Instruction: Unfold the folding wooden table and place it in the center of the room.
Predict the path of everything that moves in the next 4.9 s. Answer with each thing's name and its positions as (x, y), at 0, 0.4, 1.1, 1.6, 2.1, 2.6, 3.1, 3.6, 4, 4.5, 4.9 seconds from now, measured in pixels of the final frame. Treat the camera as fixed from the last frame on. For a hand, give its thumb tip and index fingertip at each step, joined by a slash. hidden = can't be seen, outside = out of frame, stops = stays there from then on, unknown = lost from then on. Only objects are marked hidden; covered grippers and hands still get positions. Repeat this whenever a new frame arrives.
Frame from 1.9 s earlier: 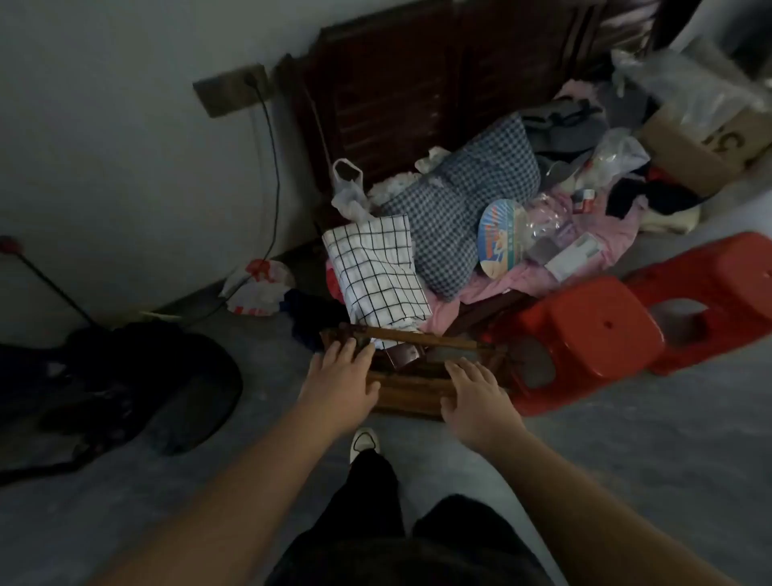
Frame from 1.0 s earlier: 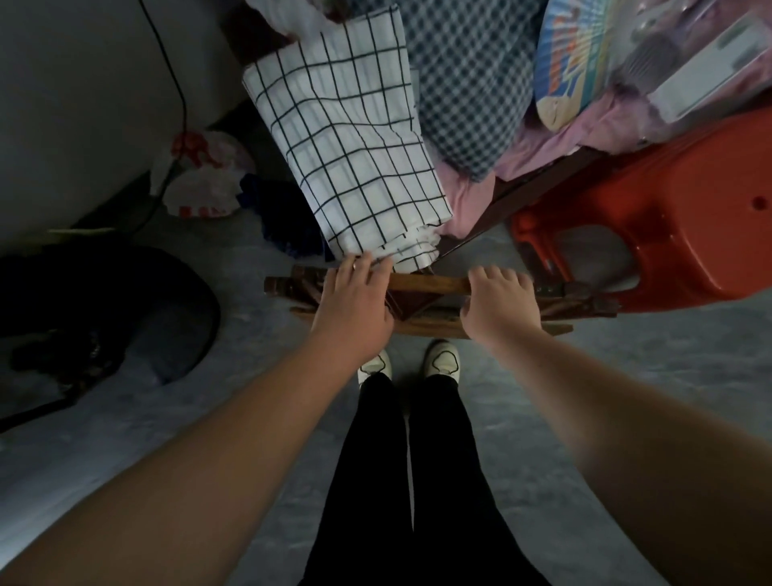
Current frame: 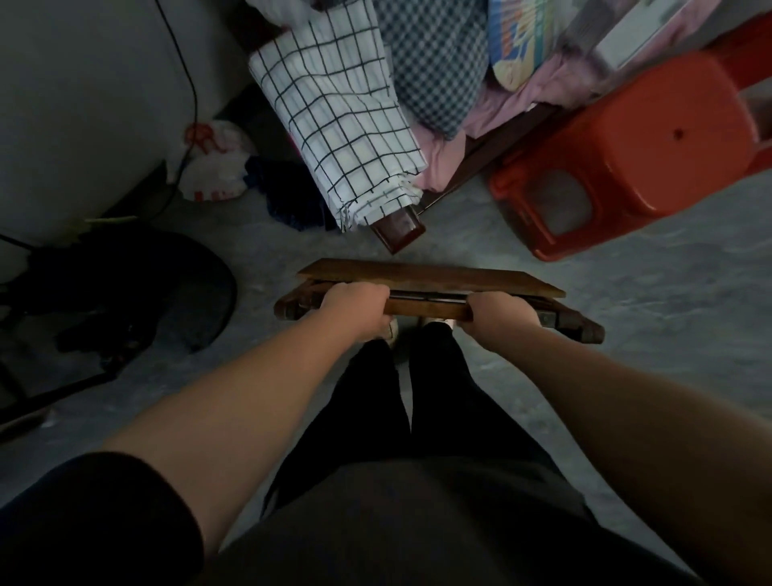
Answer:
folding wooden table: (428, 298) (460, 343) (559, 572) outside outside outside outside outside stops
left hand: (393, 314)/(382, 305) (415, 382)/(411, 369) outside outside outside outside outside outside outside outside outside
right hand: (459, 315)/(473, 321) (503, 412)/(513, 425) outside outside outside outside outside outside outside outside outside

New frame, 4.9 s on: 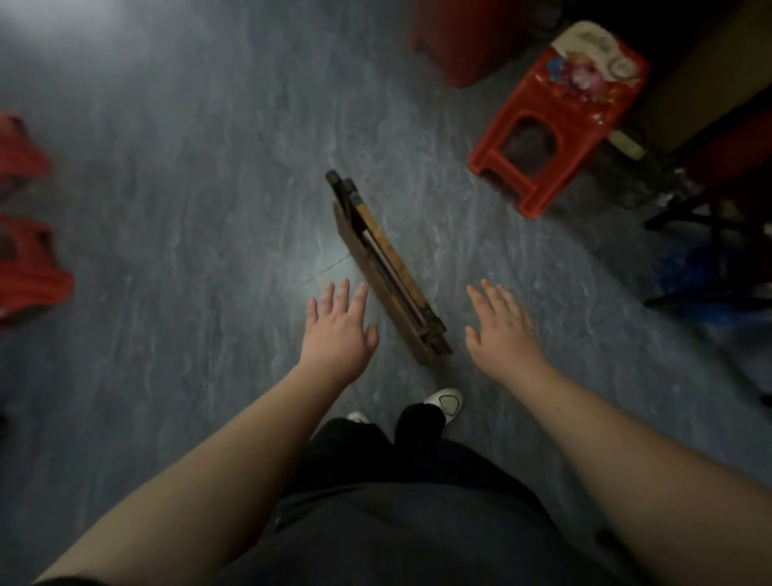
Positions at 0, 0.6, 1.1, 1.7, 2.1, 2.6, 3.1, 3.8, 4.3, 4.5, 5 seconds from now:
folding wooden table: (386, 269) (386, 269) (386, 269) (386, 269) (406, 294) (406, 295) (404, 291) (389, 282) (378, 291) (379, 287) (367, 283)
left hand: (374, 320)/(359, 281) (383, 440)/(352, 401) (475, 432)/(433, 404) (437, 384)/(407, 366) (435, 355)/(409, 337) (434, 361)/(409, 340) (401, 382)/(381, 358) (361, 390)/(353, 356) (346, 404)/(343, 362) (354, 399)/(349, 355) (343, 399)/(340, 351)
right hand: (468, 326)/(473, 285) (489, 398)/(487, 351) (549, 383)/(534, 340) (466, 366)/(458, 330) (437, 353)/(435, 322) (439, 348)/(437, 319) (484, 326)/(474, 298) (495, 311)/(472, 287) (485, 310)/(459, 287) (484, 306)/(455, 284) (477, 303)/(444, 281)

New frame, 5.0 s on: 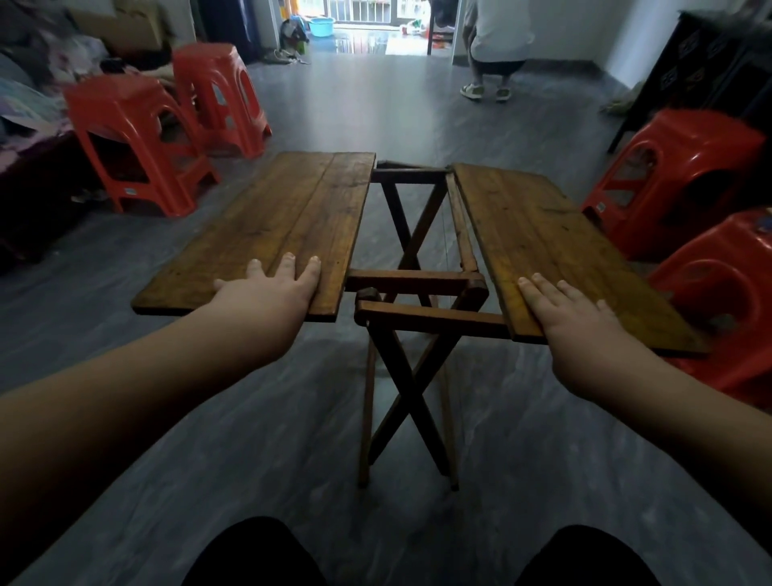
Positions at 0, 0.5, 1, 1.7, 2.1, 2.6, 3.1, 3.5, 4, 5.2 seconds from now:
folding wooden table: (413, 251) (415, 243) (397, 256) (393, 285) (387, 301) (388, 312) (388, 315) (387, 312) (386, 298) (387, 265)
left hand: (265, 316)/(318, 251) (267, 316)/(320, 253) (308, 362)/(333, 284) (308, 410)/(335, 329) (310, 436)/(328, 355) (346, 433)/(354, 369) (372, 445)/(357, 373) (373, 427)/(356, 376) (370, 428)/(354, 367) (364, 359)/(353, 318)
right hand: (561, 349)/(524, 270) (575, 320)/(532, 245) (496, 353)/(464, 285) (461, 403)/(445, 326) (428, 436)/(425, 358) (409, 434)/(408, 372) (387, 447)/(402, 377) (385, 435)/(402, 383) (394, 435)/(403, 372) (388, 372)/(395, 328)

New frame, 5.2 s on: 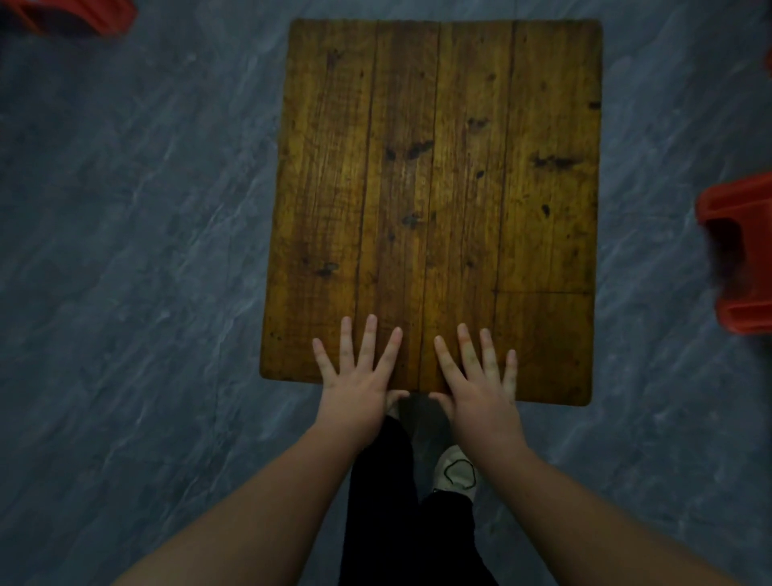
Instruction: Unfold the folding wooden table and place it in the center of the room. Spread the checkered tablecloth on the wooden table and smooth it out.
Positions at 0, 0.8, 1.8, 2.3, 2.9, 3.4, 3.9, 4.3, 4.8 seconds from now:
folding wooden table: (432, 208) (437, 102) (445, 52) (442, 47) (446, 56) stops
left hand: (406, 387)/(390, 328) (413, 262)/(396, 196) (432, 199)/(412, 133) (422, 193)/(409, 127) (419, 134)/(407, 93) (439, 39)/outside (430, 28)/outside outside unknown
right hand: (433, 393)/(443, 338) (438, 269)/(448, 214) (454, 210)/(464, 155) (447, 194)/(456, 141) (468, 138)/(478, 94) (476, 40)/(493, 0) (475, 37)/(490, 4) outside unknown

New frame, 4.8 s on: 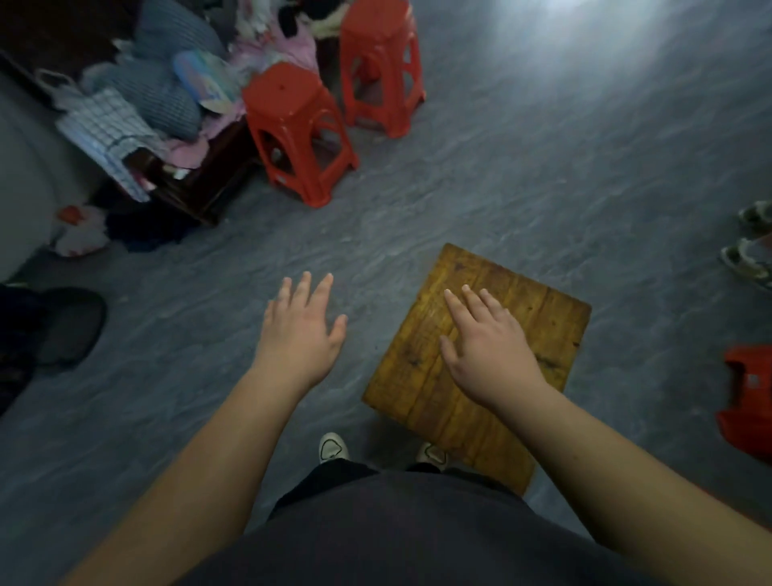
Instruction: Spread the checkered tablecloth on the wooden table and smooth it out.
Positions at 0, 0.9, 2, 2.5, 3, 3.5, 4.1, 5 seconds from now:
white checkered tablecloth: (111, 135) (111, 135) (111, 135) (111, 135) (111, 135) (109, 129) (74, 90) outside
left hand: (341, 312)/(323, 270) outside outside outside (91, 135)/(82, 126) (111, 145)/(107, 134) (52, 104)/(49, 97) (13, 49)/(13, 20)
right hand: (441, 333)/(450, 286) outside outside (22, 64)/(34, 54) (118, 121)/(134, 123) (129, 133)/(138, 141) (84, 86)/(85, 79) (11, 25)/(14, 2)

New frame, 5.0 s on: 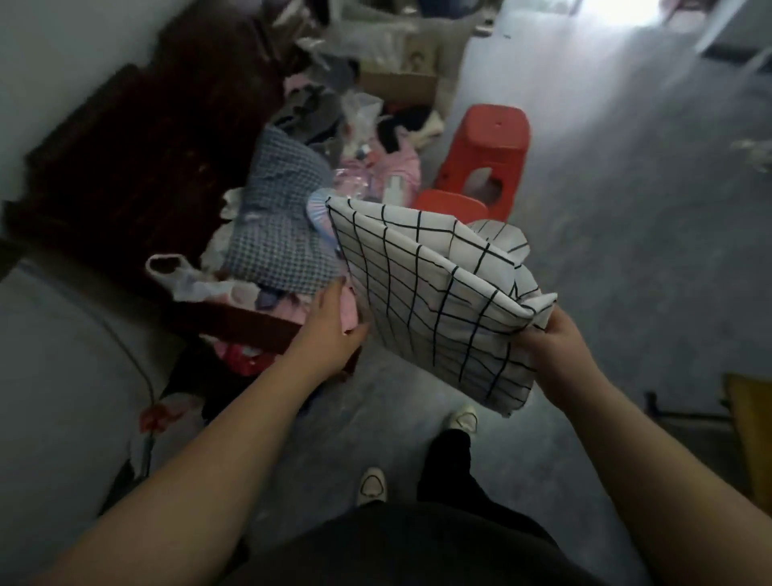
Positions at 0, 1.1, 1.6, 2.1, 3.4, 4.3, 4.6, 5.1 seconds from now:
white checkered tablecloth: (434, 302) outside outside outside outside outside outside outside
left hand: (370, 325)/(342, 276) outside outside outside outside outside outside outside
right hand: (504, 334)/(496, 296) outside outside outside outside outside outside outside

